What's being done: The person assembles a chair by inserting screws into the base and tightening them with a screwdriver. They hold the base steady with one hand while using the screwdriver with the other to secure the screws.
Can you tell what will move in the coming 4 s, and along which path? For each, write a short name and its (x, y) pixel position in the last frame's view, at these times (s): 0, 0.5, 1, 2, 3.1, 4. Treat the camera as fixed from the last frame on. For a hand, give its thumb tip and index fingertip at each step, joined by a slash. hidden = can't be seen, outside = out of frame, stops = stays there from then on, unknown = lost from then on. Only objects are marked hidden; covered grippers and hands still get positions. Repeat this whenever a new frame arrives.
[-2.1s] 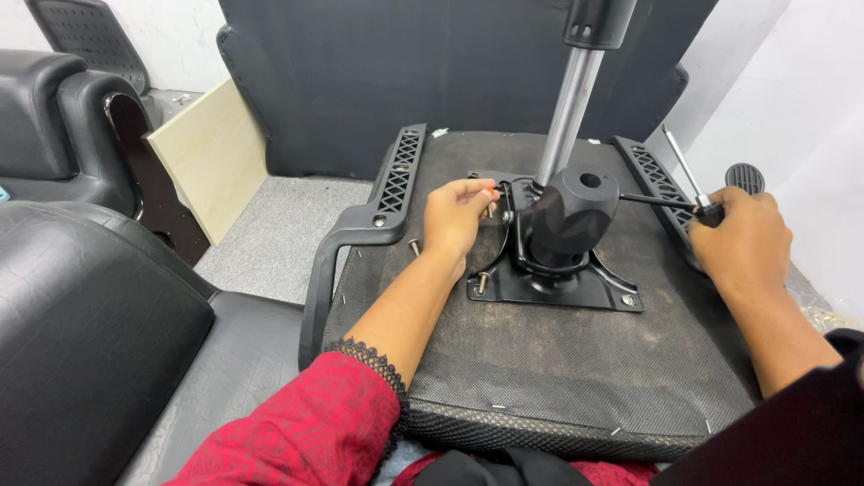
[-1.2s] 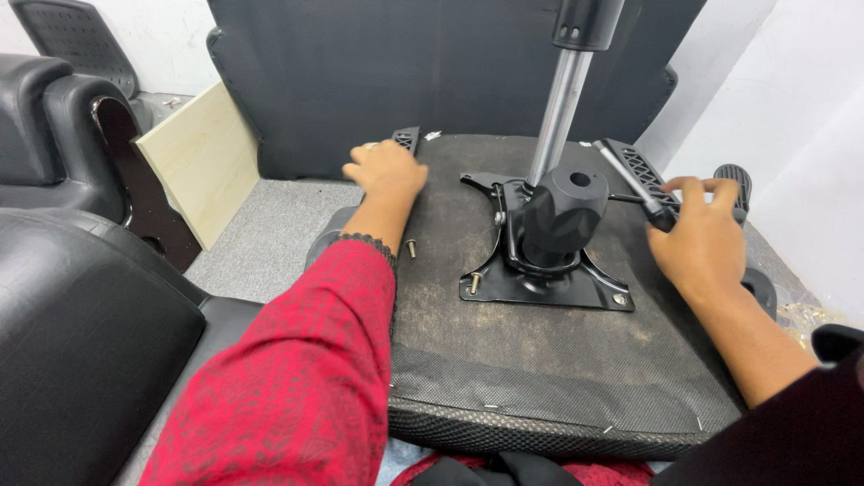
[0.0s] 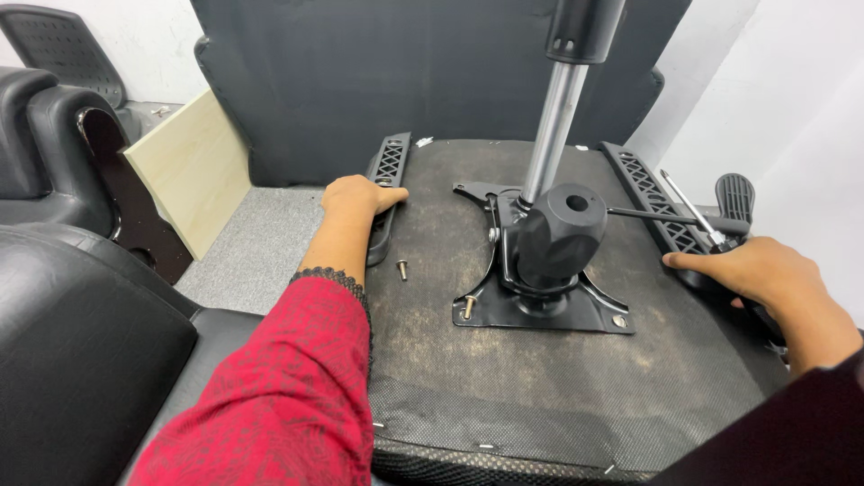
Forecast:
black-handled screwdriver: (722, 243) (718, 242) (721, 245) (717, 253) (639, 266) (638, 265)
left hand: (402, 199)/(366, 202) (403, 201)/(363, 203) (402, 207)/(361, 208) (504, 159)/(526, 150) (549, 174)/(546, 162) (548, 172)/(547, 158)
right hand: (670, 269)/(726, 288) (664, 269)/(719, 289) (667, 268)/(719, 277) (670, 255)/(764, 238) (614, 282)/(621, 257) (563, 174)/(553, 150)

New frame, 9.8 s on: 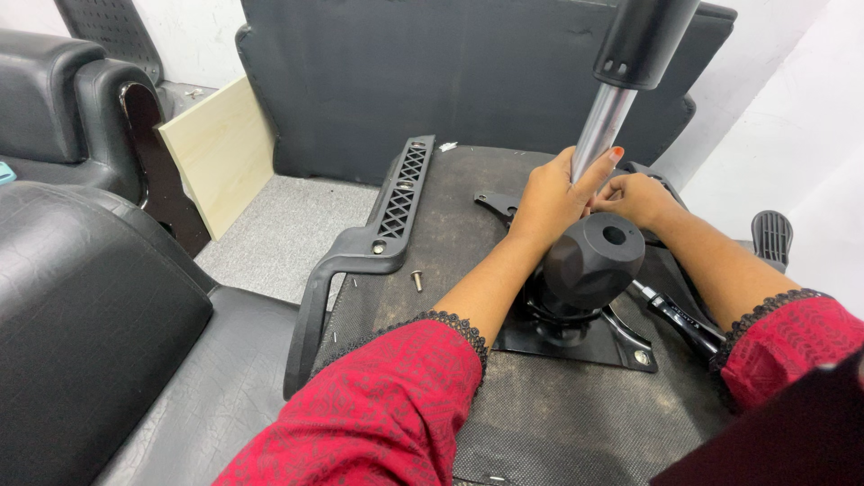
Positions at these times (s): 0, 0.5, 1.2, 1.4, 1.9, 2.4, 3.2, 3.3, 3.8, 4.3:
black-handled screwdriver: (664, 306) (664, 306) (664, 306) (666, 307) (724, 282) (781, 157) (673, 127) (669, 130) (651, 120) (651, 122)
right hand: (590, 206)/(607, 211) (591, 206)/(598, 205) (633, 222)/(661, 247) (667, 339)/(685, 307) (741, 289)/(751, 262) (820, 114)/(828, 116) (695, 89)/(736, 71) (689, 90)/(730, 70) (648, 98)/(697, 41) (646, 110)/(697, 34)

